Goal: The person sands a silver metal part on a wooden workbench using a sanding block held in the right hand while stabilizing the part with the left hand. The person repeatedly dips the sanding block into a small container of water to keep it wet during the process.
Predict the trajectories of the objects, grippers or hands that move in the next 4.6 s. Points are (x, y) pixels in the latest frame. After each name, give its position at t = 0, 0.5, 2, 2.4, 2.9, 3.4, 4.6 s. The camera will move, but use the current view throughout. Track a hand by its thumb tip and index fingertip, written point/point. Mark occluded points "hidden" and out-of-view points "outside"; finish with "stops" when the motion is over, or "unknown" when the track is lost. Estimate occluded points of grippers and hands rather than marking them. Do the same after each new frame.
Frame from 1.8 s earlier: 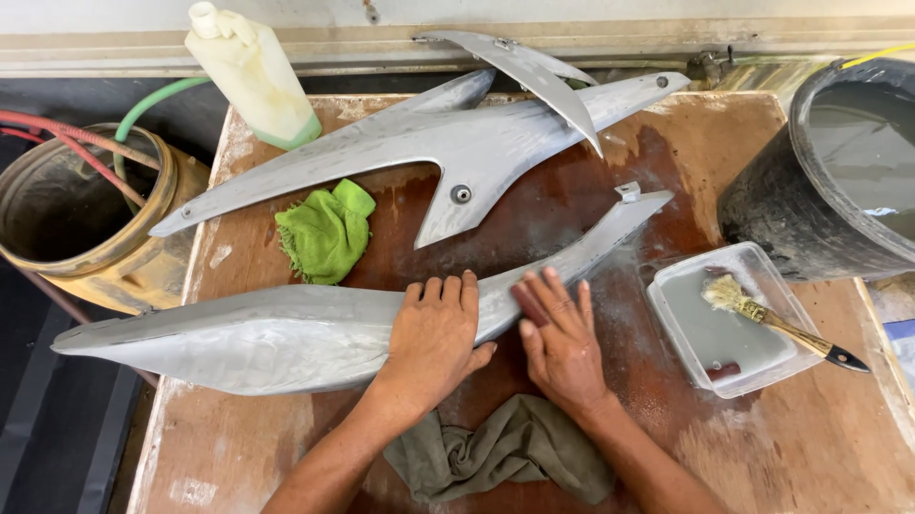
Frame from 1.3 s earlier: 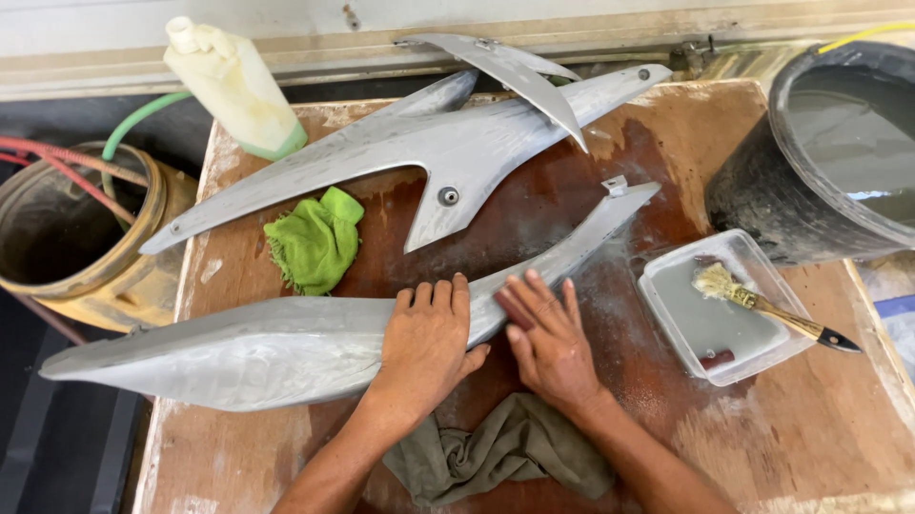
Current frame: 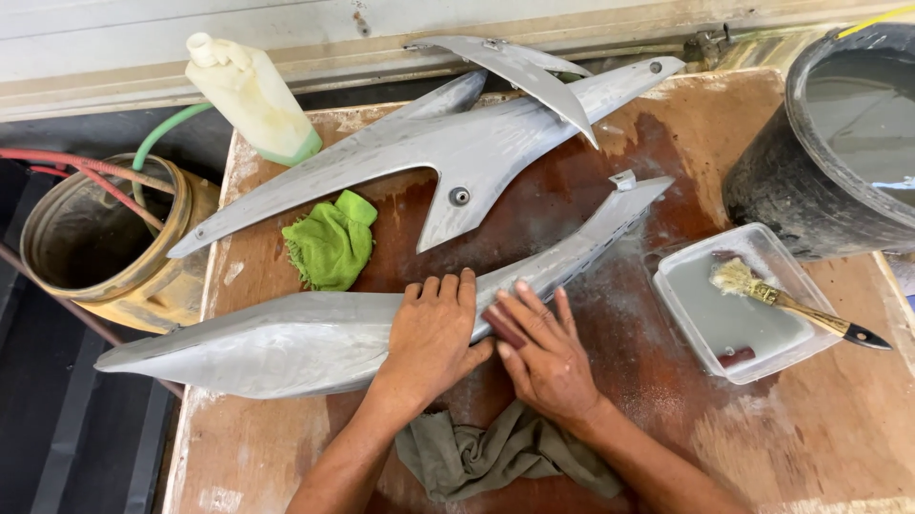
long curved silver fairing panel: (389, 334) (385, 335) (368, 338) (368, 340) stops
left hand: (487, 343)/(460, 271) (493, 343)/(460, 257) (481, 356)/(452, 277) (480, 359)/(452, 278) (482, 357)/(447, 275) (477, 360)/(450, 279) (478, 365)/(452, 279)
right hand: (501, 345)/(493, 314) (515, 335)/(505, 312) (507, 330)/(498, 291) (507, 333)/(497, 297) (503, 338)/(494, 306) (497, 335)/(484, 299) (492, 334)/(478, 299)

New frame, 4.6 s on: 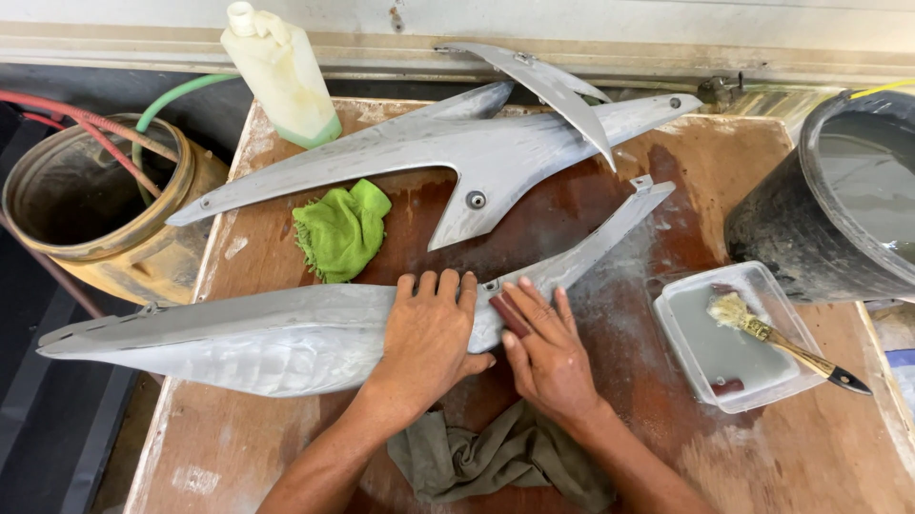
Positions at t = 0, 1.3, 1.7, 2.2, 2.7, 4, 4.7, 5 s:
long curved silver fairing panel: (372, 330) (371, 326) (367, 318) (358, 314) stops
dark red sanding block: (510, 316) (512, 320) (524, 312) (556, 290) (568, 285) (529, 305) (551, 284) (536, 292)
left hand: (483, 363)/(468, 276) (487, 354)/(467, 273) (486, 347)/(467, 273) stops
right hand: (504, 333)/(494, 298) (507, 339)/(498, 302) (521, 331)/(514, 297) (550, 309)/(547, 277) (561, 300)/(558, 267) (523, 322)/(515, 294) (546, 300)/(540, 278) (532, 306)/(529, 310)

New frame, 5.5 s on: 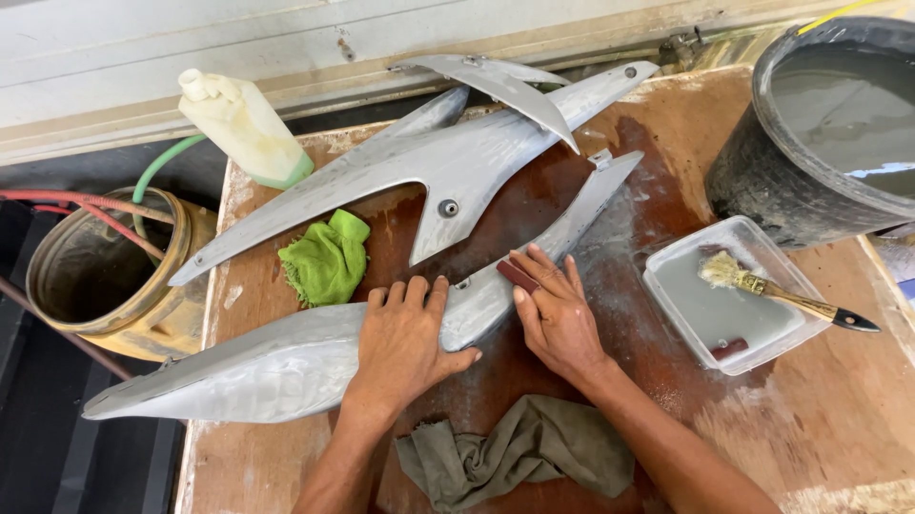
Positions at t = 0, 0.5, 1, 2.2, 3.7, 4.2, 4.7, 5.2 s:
long curved silver fairing panel: (355, 343) (375, 334) (396, 332) (393, 338) (385, 339) (391, 337) stops
dark red sanding block: (519, 277) (531, 278) (570, 275) hidden (533, 273) (530, 283) (526, 289) (540, 286)
left hand: (472, 353)/(440, 283) (466, 347)/(439, 281) (499, 336)/(493, 276) (703, 318)/(674, 316) (440, 295)/(426, 301) (429, 299)/(418, 304) (357, 280)/(341, 319) (373, 278)/(355, 316)
right hand: (517, 292)/(506, 278) (529, 295)/(529, 304) (568, 291)/(572, 312) (714, 327)/(726, 328) (526, 290)/(522, 271) (523, 300)/(512, 266) (519, 306)/(509, 272) (535, 297)/(524, 270)

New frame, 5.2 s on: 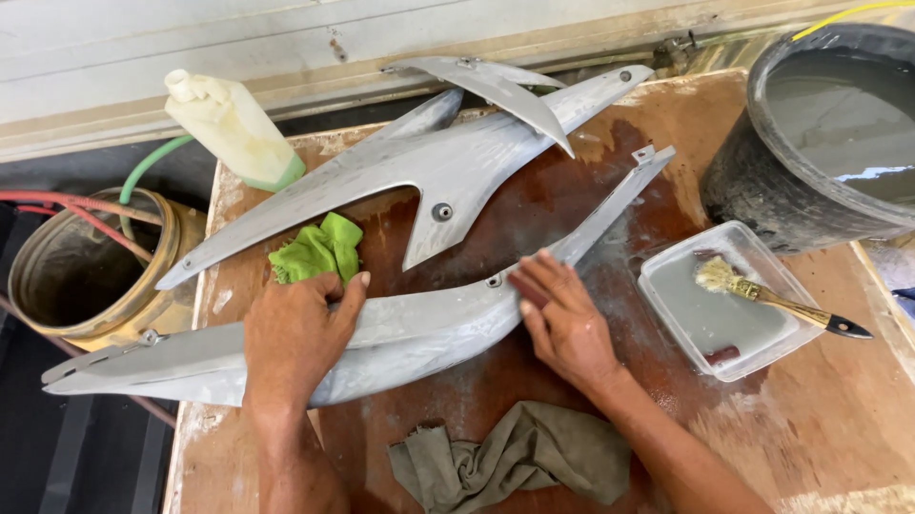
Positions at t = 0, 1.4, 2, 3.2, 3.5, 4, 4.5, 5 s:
dark red sanding block: (529, 290) (507, 291) (477, 301) (460, 312) (522, 277) (511, 298) (517, 292) (533, 276)
left hand: (359, 281)/(341, 319) (373, 299)/(366, 318) stops
right hand: (524, 301)/(513, 273) (501, 309)/(493, 277) (475, 320)/(465, 291) (457, 333)/(441, 300) (518, 296)/(512, 278) (508, 315)/(494, 287) (514, 307)/(505, 299) (527, 289)/(521, 282)

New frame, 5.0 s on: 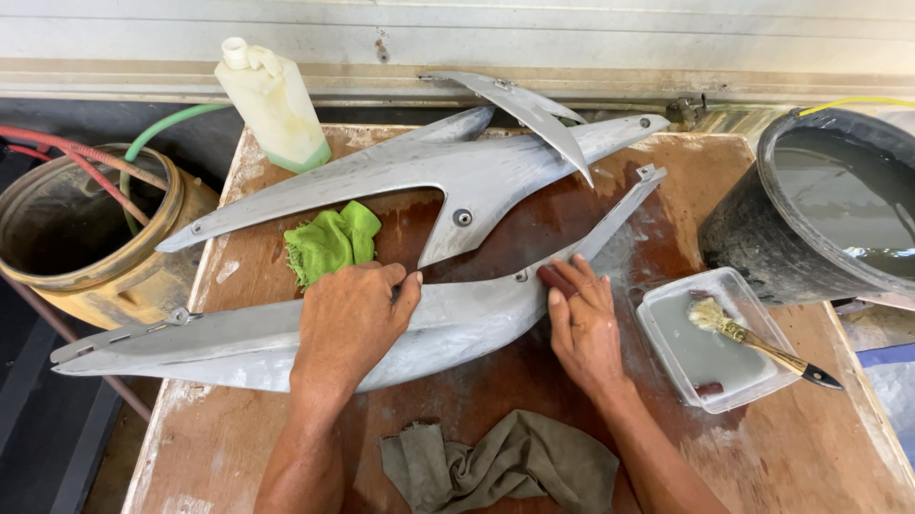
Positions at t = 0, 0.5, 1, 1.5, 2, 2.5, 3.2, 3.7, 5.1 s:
dark red sanding block: (556, 281) (550, 275) (546, 274) (576, 254) (543, 278) (519, 292) (509, 288) (488, 299) (515, 307)
right hand: (551, 292)/(543, 286) (547, 285)/(543, 299) (541, 286)/(537, 300) (572, 266)/(572, 283) (539, 294)/(529, 275) (513, 308)/(505, 296) (502, 304)/(501, 306) (487, 317)/(477, 315) (511, 320)/(501, 299)

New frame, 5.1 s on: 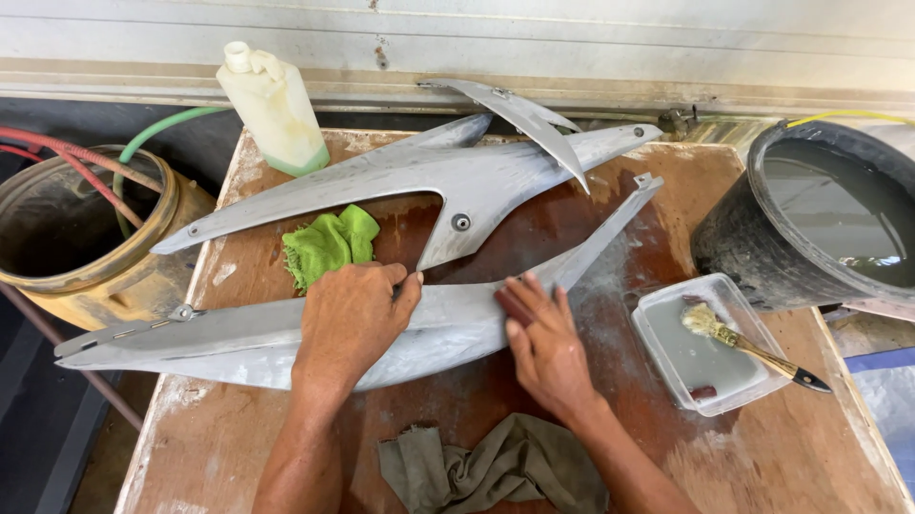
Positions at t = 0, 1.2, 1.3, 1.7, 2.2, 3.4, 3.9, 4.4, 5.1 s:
dark red sanding block: (513, 307) (548, 293) (528, 304) (532, 298) (510, 301) (493, 300) (522, 305) (552, 283) (582, 252)
right hand: (510, 320)/(499, 300) (540, 306)/(534, 297) (525, 314)/(515, 300) (527, 311)/(520, 312) (506, 316)/(497, 317) (492, 314)/(480, 306) (521, 318)/(510, 298) (550, 297)/(540, 286) (575, 264)/(571, 282)

